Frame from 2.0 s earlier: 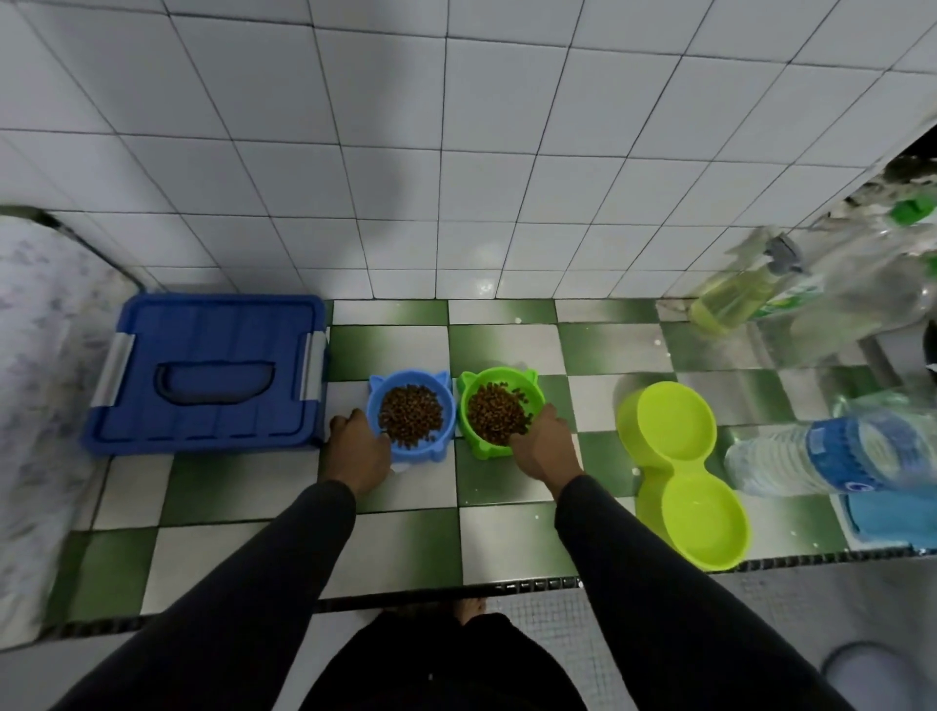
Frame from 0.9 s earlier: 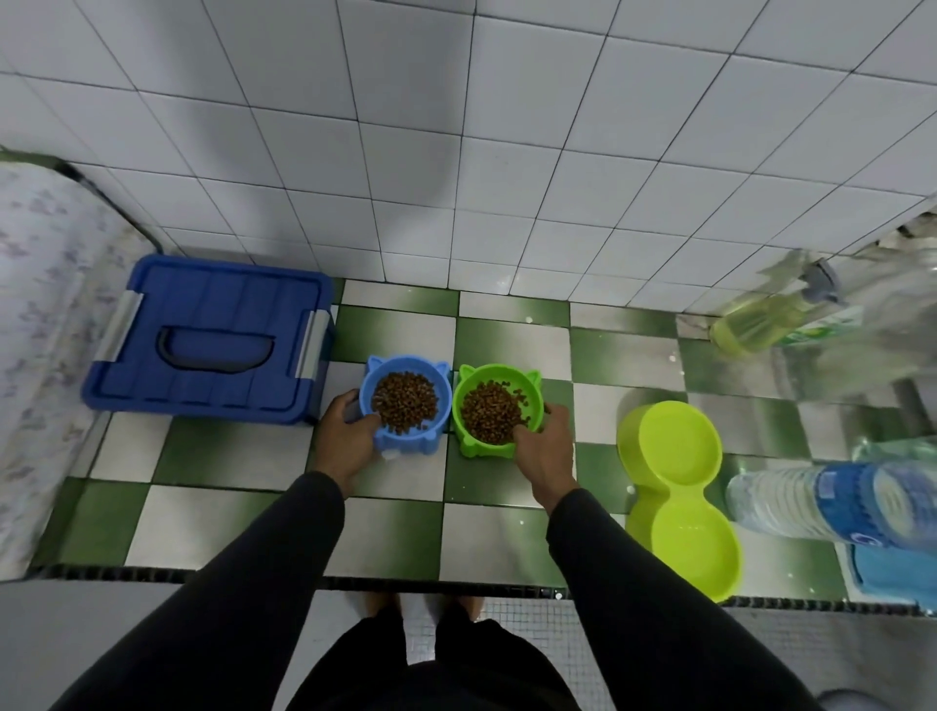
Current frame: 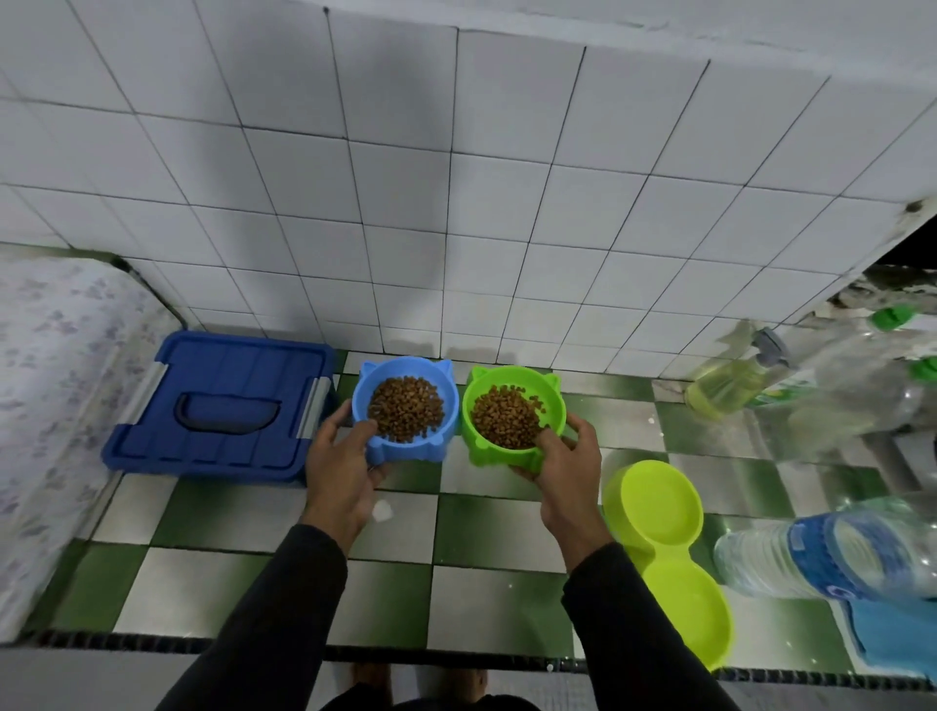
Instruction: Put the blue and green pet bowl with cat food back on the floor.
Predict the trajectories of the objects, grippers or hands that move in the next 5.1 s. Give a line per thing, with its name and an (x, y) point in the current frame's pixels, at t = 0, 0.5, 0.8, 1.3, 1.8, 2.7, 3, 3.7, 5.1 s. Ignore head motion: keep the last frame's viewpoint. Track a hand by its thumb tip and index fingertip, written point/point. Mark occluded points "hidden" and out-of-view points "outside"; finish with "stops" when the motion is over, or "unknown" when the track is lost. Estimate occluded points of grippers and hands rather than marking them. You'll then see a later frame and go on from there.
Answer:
blue cat-eared pet bowl: (406, 406) (384, 363) (339, 364) (129, 405) outside outside outside outside outside
green cat-eared pet bowl: (512, 415) (508, 358) (475, 346) (306, 348) outside outside outside outside outside
left hand: (377, 424)/(362, 401) (344, 381)/(329, 362) (295, 390)/(272, 370) (71, 449)/(46, 432) outside unknown
right hand: (539, 434)/(553, 411) (541, 378)/(558, 350) (512, 363)/(527, 332) (347, 360)/(364, 320) outside outside outside outside outside

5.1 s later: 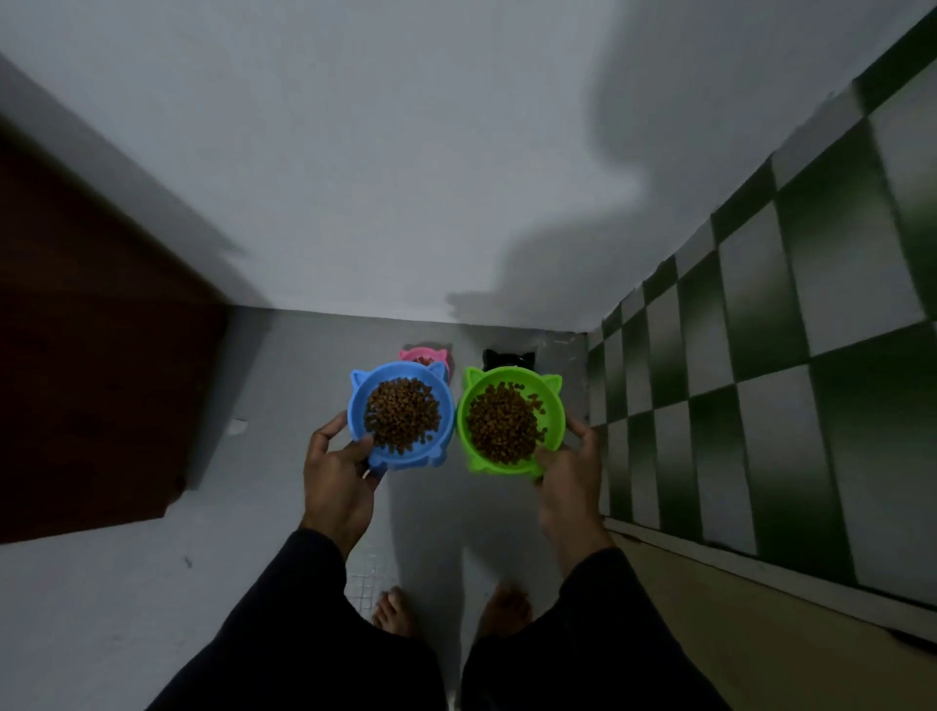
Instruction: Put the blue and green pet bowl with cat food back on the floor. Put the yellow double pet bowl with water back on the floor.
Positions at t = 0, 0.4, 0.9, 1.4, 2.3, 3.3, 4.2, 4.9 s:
blue cat-eared pet bowl: (401, 413) (417, 424) (418, 439) (415, 447) stops
green cat-eared pet bowl: (509, 419) (491, 432) (487, 442) (500, 453) stops
left hand: (374, 443)/(357, 414) (398, 443)/(384, 422) (401, 452)/(388, 437) (401, 459)/(386, 445) (392, 455)/(388, 453) (408, 483)/(386, 471) (397, 500)/(383, 455) (525, 366)/(477, 212)
right hand: (534, 454)/(563, 413) (510, 453)/(526, 430) (511, 458)/(517, 441) (525, 465)/(529, 449) (525, 464)/(524, 458) (502, 471)/(528, 448) (553, 506)/(565, 488) outside

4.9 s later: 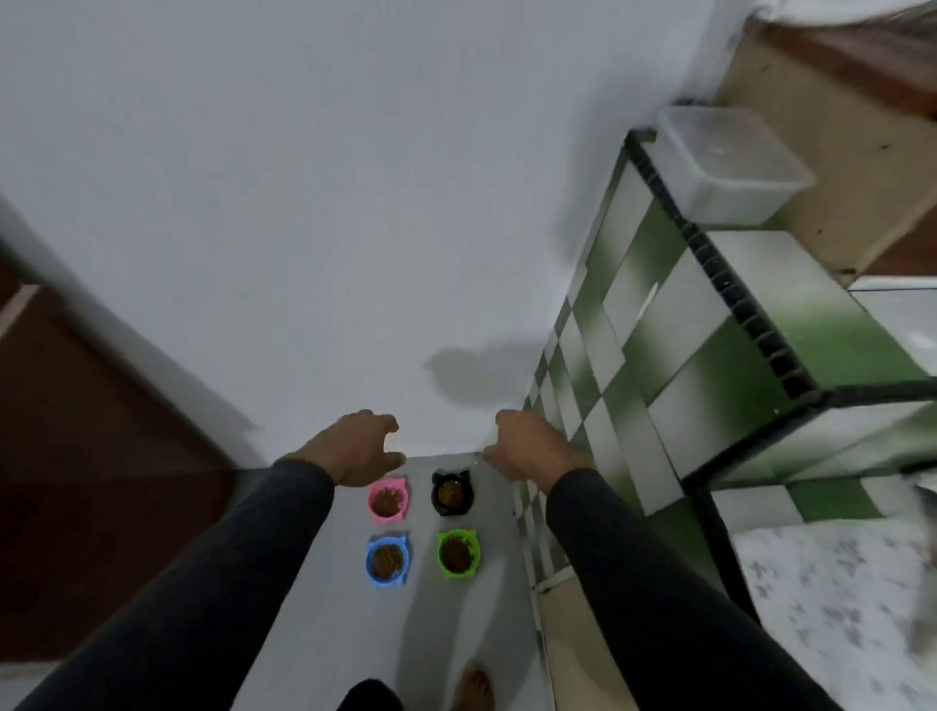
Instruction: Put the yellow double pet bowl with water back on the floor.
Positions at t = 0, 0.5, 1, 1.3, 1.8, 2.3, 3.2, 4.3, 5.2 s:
left hand: (402, 454)/(393, 421) (433, 437)/(432, 393) (493, 559)/(504, 503) outside/(626, 672) outside unknown
right hand: (490, 448)/(501, 440) (528, 459)/(542, 443) (605, 669)/(636, 647) outside unknown

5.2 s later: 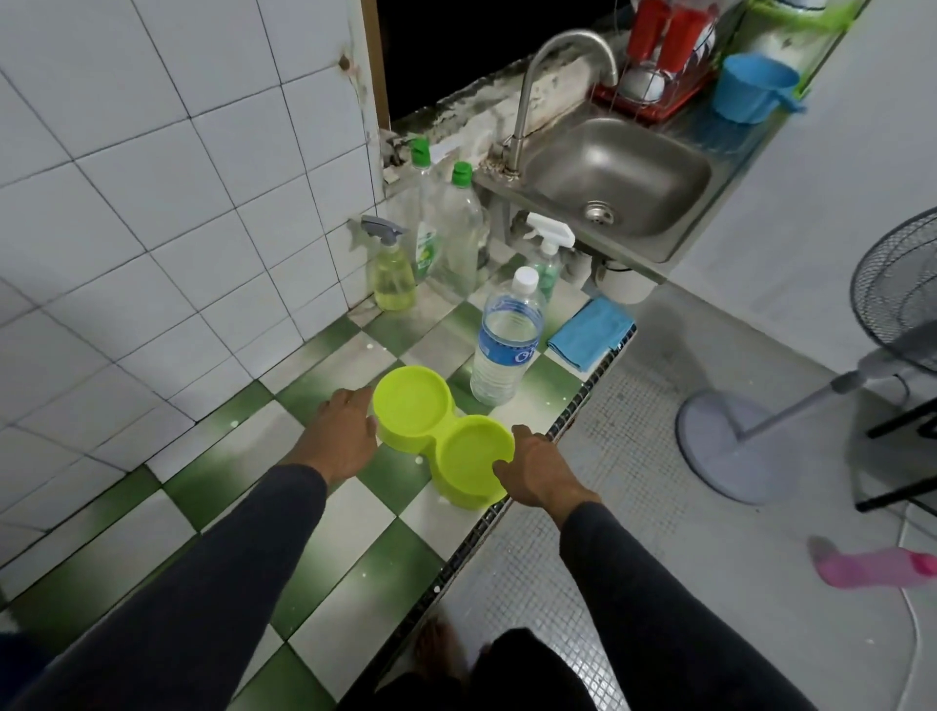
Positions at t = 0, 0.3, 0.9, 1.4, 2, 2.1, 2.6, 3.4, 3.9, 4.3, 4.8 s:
yellow double pet bowl: (442, 432) (442, 432) (444, 431) (445, 430) (433, 421) (430, 418) (422, 402) (374, 374) (295, 322) (199, 303) outside
left hand: (368, 419)/(369, 391) (372, 404)/(371, 378) (370, 395)/(374, 382) (374, 396)/(380, 386) (355, 370)/(366, 367) (349, 369)/(363, 365) (319, 379)/(329, 378) (251, 378)/(253, 371) (141, 353)/(154, 344) outside outside
right hand: (496, 463)/(517, 434) (501, 456)/(519, 432) (515, 466)/(521, 446) (519, 465)/(518, 446) (515, 435)/(510, 412) (514, 424)/(509, 408) (507, 381)/(507, 370) (466, 320)/(455, 315) (392, 244)/(376, 245) (307, 195)/(289, 201) (31, 208)/(15, 228)

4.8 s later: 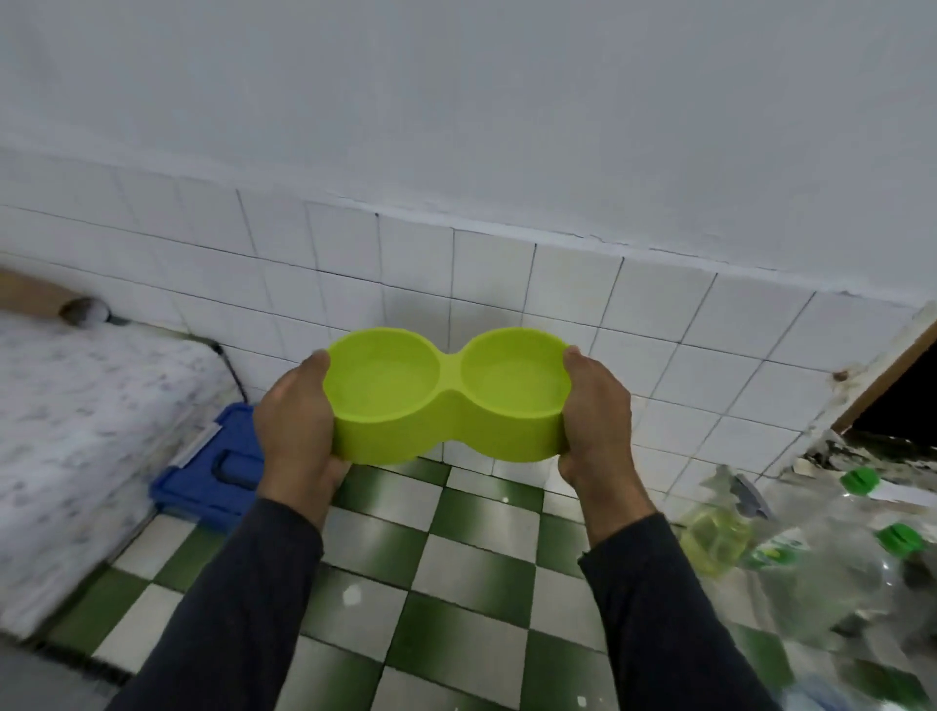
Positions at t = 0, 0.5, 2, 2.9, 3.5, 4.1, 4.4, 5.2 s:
yellow double pet bowl: (449, 386) (132, 393) outside outside outside outside outside outside
left hand: (332, 355)/(338, 358) outside unknown
right hand: (569, 352)/(554, 355) (279, 325)/(269, 332) outside outside outside outside outside outside

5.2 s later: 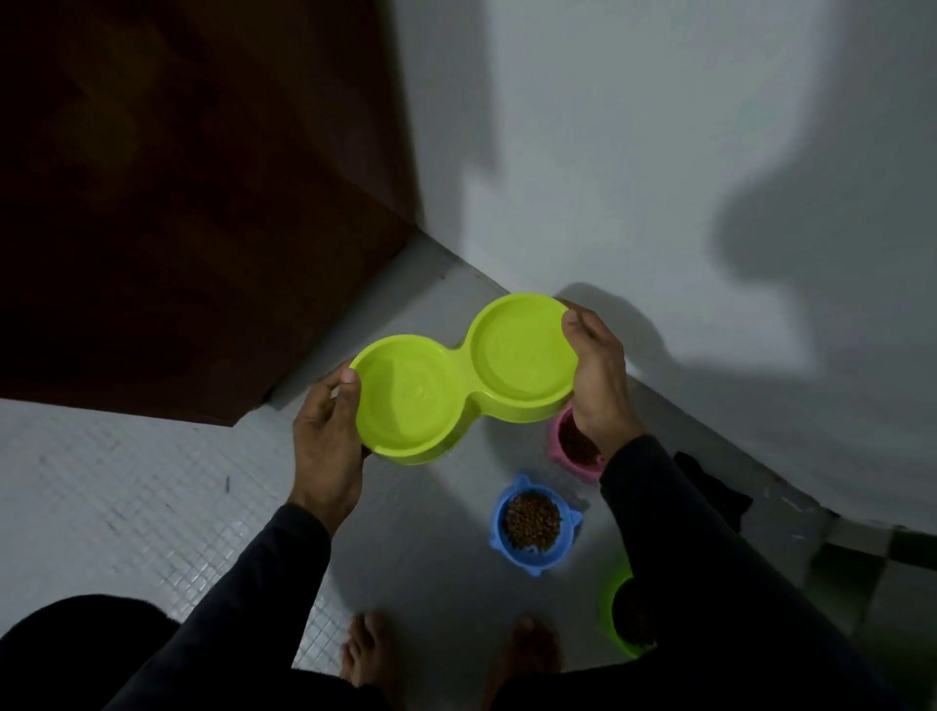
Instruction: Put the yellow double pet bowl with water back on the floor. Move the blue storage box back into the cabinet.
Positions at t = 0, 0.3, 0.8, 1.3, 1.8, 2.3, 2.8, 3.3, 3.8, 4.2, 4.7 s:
yellow double pet bowl: (464, 375) (453, 386) (446, 389) (443, 402) (442, 401) (439, 406) (438, 406) (446, 403) stops
left hand: (346, 374)/(361, 360) (355, 390)/(366, 375) (365, 401)/(371, 388) (377, 421)/(382, 406) (381, 433)/(387, 415) (383, 441)/(387, 422) (382, 445)/(390, 426) (396, 439)/(365, 419) (413, 440)/(391, 418) (428, 453)/(409, 421) (548, 445)/(490, 367)
right hand: (563, 316)/(548, 305) (532, 330)/(521, 322) (511, 335)/(504, 328) (502, 347)/(499, 347) (501, 356)/(496, 347) (496, 372)/(493, 349) (495, 369)/(495, 350) (496, 381)/(507, 368) (522, 432)/(530, 422) (592, 466)/(588, 446) outside

